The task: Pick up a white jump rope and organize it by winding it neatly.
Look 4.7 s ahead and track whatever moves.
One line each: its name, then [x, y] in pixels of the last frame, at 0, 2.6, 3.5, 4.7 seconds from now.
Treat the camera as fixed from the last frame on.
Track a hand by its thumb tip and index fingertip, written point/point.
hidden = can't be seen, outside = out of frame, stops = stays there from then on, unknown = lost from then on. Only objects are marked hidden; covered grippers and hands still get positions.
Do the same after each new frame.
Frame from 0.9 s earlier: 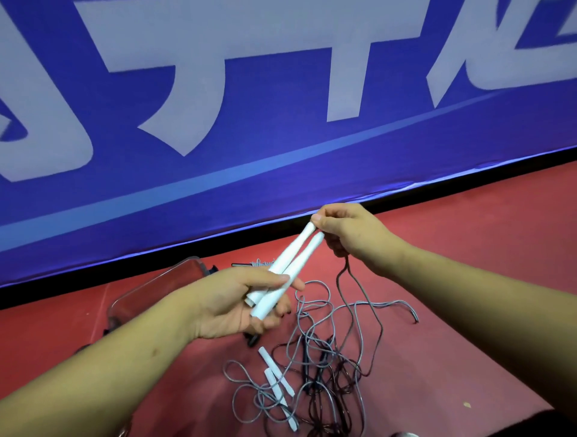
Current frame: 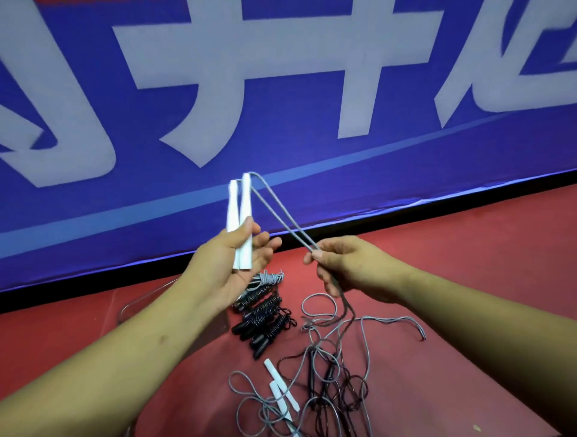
white-handled jump rope with gray cord: [241, 221] [302, 244] [287, 303] [290, 246]
left hand: [255, 222]/[262, 230] [303, 265]/[295, 272] [279, 311]/[275, 293] [299, 257]/[288, 249]
right hand: [311, 254]/[305, 264] [321, 254]/[317, 259] [282, 269]/[280, 270] [295, 267]/[294, 288]

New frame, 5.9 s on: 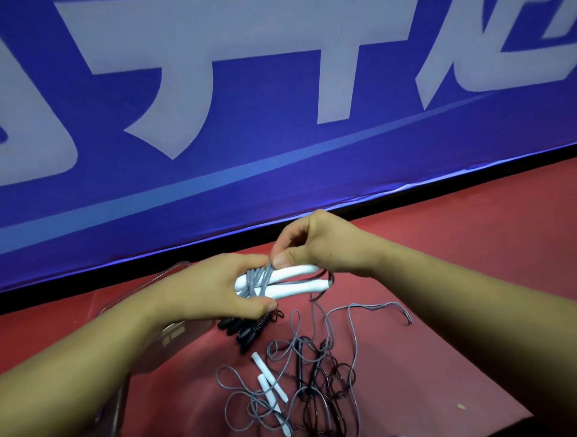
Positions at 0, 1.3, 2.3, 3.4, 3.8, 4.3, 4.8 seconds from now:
white-handled jump rope with gray cord: [275, 282] [271, 288] [230, 231] [222, 214] [226, 253] [276, 291] [243, 237]
left hand: [276, 304]/[269, 287] [282, 304]/[273, 287] [243, 243]/[228, 229] [237, 216]/[233, 203] [237, 267]/[224, 247] [291, 307]/[268, 286] [264, 242]/[253, 237]
right hand: [269, 265]/[273, 261] [269, 268]/[279, 258] [266, 262]/[264, 274] [277, 258]/[273, 270] [251, 273]/[272, 284] [278, 256]/[283, 256] [276, 267]/[281, 293]

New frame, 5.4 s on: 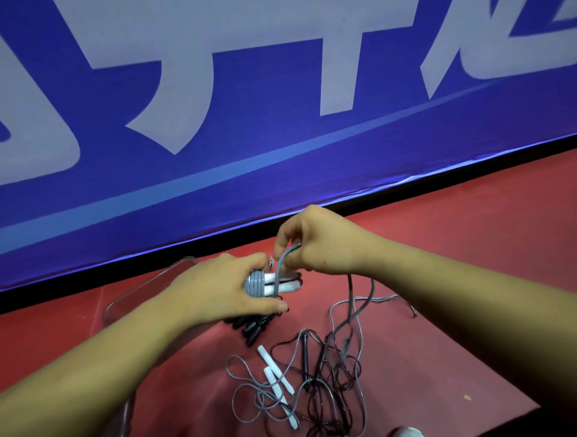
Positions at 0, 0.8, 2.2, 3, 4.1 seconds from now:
white-handled jump rope with gray cord: [261, 284] [250, 247] [261, 252] [271, 302] [206, 245]
left hand: [286, 305]/[258, 280] [277, 248]/[284, 230] [288, 260]/[287, 250] [297, 325]/[286, 301] [218, 199]/[217, 212]
right hand: [285, 261]/[280, 260] [276, 254]/[274, 272] [287, 252]/[297, 272] [277, 287]/[287, 277] [271, 244]/[273, 254]

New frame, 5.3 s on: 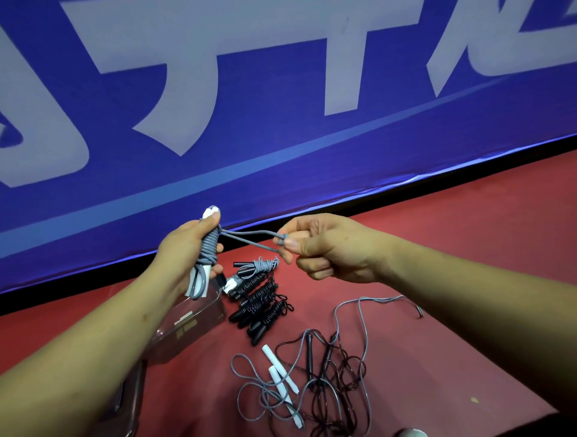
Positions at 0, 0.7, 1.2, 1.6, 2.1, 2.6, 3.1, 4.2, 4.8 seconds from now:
white-handled jump rope with gray cord: [206, 250] [227, 256] [295, 314] [266, 277] [231, 258] [271, 288] [266, 293] [265, 290] [264, 301]
left hand: [222, 210]/[220, 226] [244, 263]/[238, 255] [329, 337]/[311, 321] [292, 248]/[295, 208] [266, 241]/[257, 225] [300, 322]/[251, 292] [292, 248]/[291, 284] [291, 243]/[290, 284] unknown
right hand: [282, 248]/[278, 246] [264, 232]/[290, 249] [281, 222]/[295, 238] [315, 252]/[306, 240] [281, 240]/[288, 249] [268, 266]/[273, 274] [279, 235]/[288, 251] [289, 247]/[306, 253] [301, 251]/[310, 253]

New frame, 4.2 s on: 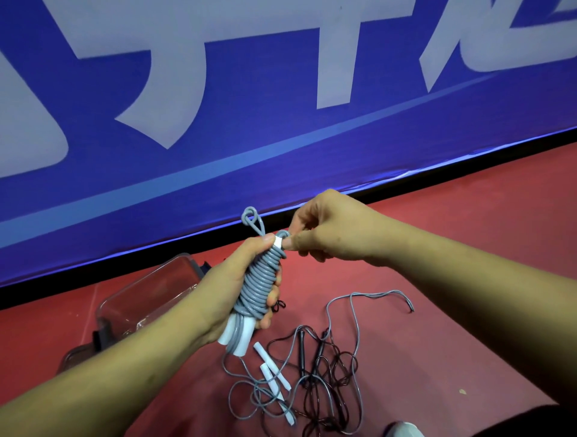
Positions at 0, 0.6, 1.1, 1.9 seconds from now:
white-handled jump rope with gray cord: [257, 288] [256, 300] [257, 308] [254, 271]
right hand: [282, 244]/[299, 250] [294, 248]/[304, 249] [285, 248]/[277, 250] [286, 218]/[296, 222]

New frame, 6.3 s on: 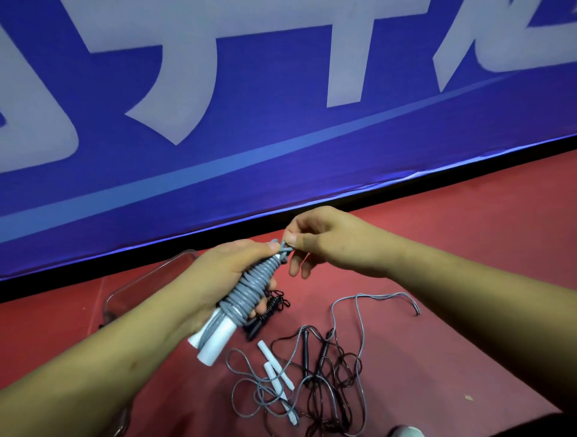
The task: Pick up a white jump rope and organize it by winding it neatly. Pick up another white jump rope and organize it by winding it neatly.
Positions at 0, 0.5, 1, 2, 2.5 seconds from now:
white-handled jump rope with gray cord: [244, 296] [256, 305] [256, 287] [244, 292] [232, 292]
left hand: [284, 245]/[276, 259] [292, 249]/[302, 274] [279, 254]/[281, 262] [232, 306]/[231, 290] [260, 373]/[277, 351]
right hand: [283, 235]/[287, 250] [284, 231]/[294, 246] [288, 221]/[290, 235] [266, 274]/[269, 273] [281, 371]/[276, 361]

